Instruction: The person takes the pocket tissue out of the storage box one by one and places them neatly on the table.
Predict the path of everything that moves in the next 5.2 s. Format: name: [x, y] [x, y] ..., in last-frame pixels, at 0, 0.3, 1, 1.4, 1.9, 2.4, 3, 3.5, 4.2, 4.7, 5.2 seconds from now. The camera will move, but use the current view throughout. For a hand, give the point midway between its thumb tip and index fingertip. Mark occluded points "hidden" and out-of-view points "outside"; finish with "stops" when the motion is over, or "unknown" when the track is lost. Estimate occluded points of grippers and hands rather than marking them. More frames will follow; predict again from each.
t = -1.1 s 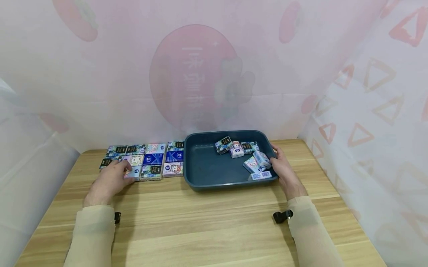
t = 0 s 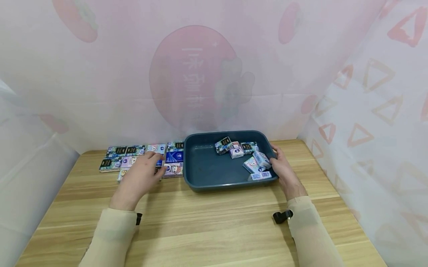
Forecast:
light blue cartoon tissue pack: [260, 176] [260, 176] [260, 176] [260, 176] [260, 176] [260, 176] [260, 176] [260, 174] [256, 172] [242, 172] [226, 167]
left hand: [161, 164] [172, 166] [202, 170] [218, 171] [234, 170] [248, 172] [252, 172] [254, 177] [250, 174] [236, 171] [220, 166]

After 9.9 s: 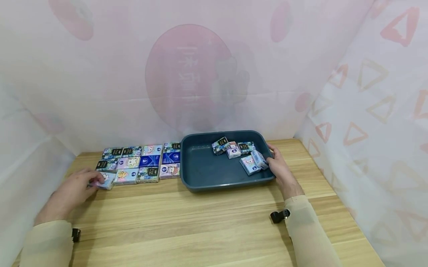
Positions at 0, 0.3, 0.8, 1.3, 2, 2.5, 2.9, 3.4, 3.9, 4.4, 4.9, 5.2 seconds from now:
light blue tissue pack with white cartoon: [250, 165] [250, 165] [250, 165] [250, 165] [250, 165] [250, 165] [250, 165] [250, 165] [250, 165] [251, 165] [246, 164] [242, 162]
left hand: [94, 185] [97, 184] [109, 175] [134, 167] [174, 161] [198, 162] [216, 163] [236, 164] [246, 165] [246, 166] [242, 167] [239, 163]

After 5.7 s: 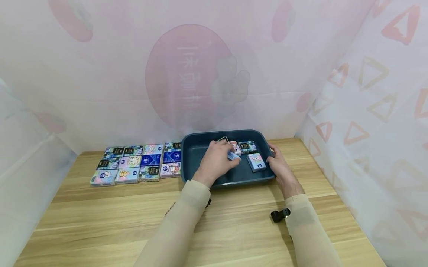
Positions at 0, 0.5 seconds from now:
light blue tissue pack with white cartoon: [233, 156] [218, 152]
left hand: [231, 155] [218, 151]

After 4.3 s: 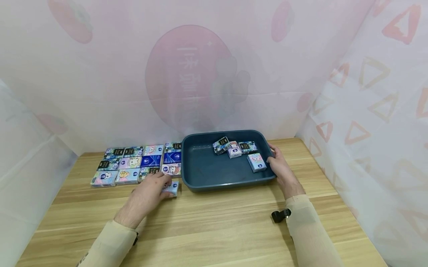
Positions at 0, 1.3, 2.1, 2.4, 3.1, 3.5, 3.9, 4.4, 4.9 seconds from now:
left hand: [168, 190] [169, 186] [180, 167] [191, 162] [213, 157] [220, 153] [225, 148] stops

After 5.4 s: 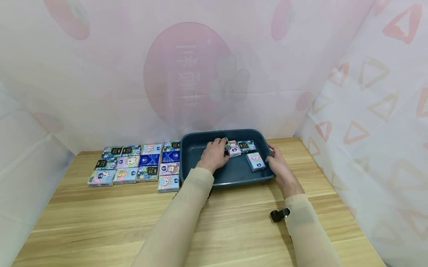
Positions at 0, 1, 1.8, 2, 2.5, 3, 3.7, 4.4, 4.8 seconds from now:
black and blue floral tissue pack: [224, 145] [228, 153] [225, 152] [220, 152] [205, 152] [192, 156] [158, 168] [145, 180] [143, 186]
left hand: [222, 146] [221, 153] [218, 152] [214, 152] [200, 153] [187, 157] [156, 167] [142, 181] [140, 186]

